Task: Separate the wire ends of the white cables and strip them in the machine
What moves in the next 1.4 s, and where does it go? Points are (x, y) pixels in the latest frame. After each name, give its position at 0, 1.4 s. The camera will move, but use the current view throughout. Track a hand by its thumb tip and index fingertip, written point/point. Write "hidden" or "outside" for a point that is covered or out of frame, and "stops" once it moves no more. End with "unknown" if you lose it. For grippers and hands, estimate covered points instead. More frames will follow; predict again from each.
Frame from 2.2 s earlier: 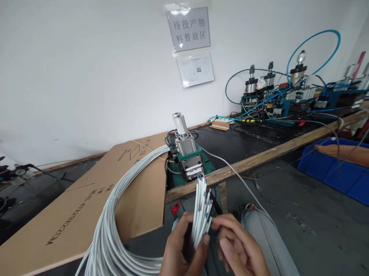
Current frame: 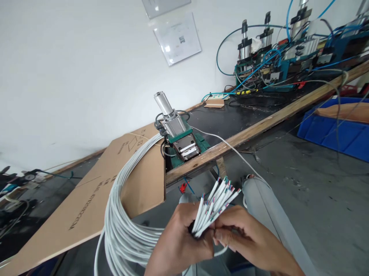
single white cable: (223, 250) (209, 237)
left hand: (207, 238)/(206, 239) (203, 212)/(202, 220)
right hand: (210, 233)/(221, 252) (210, 218)/(205, 235)

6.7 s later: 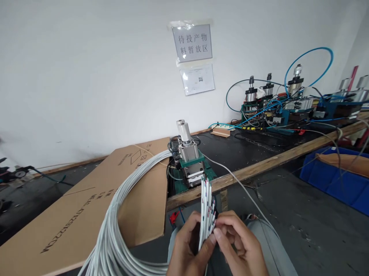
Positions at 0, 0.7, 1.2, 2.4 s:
bundle of white cables: (110, 228) (111, 234) (118, 229) (121, 231)
single white cable: hidden (209, 264) outside outside
left hand: (219, 232)/(216, 231) (209, 229)/(205, 224) (226, 241)/(216, 250) (220, 266)/(217, 264)
right hand: (218, 228)/(214, 229) (212, 247)/(205, 253) unknown

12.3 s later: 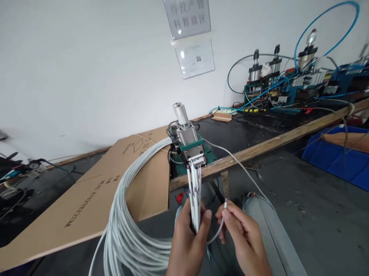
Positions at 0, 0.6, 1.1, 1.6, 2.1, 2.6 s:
bundle of white cables: (119, 215) (129, 213) (132, 209) stops
single white cable: (220, 228) (219, 251) (221, 253) (220, 253) (225, 264) (214, 255)
left hand: (212, 209)/(207, 221) (218, 223)/(216, 227) (216, 228)/(217, 232) (213, 226)/(212, 234) (212, 243)/(217, 247) (213, 225)/(207, 239)
right hand: (223, 210)/(219, 225) (219, 227)/(226, 252) (218, 233)/(232, 253) (217, 231)/(223, 248) (222, 246)/(226, 258) (214, 227)/(219, 250)

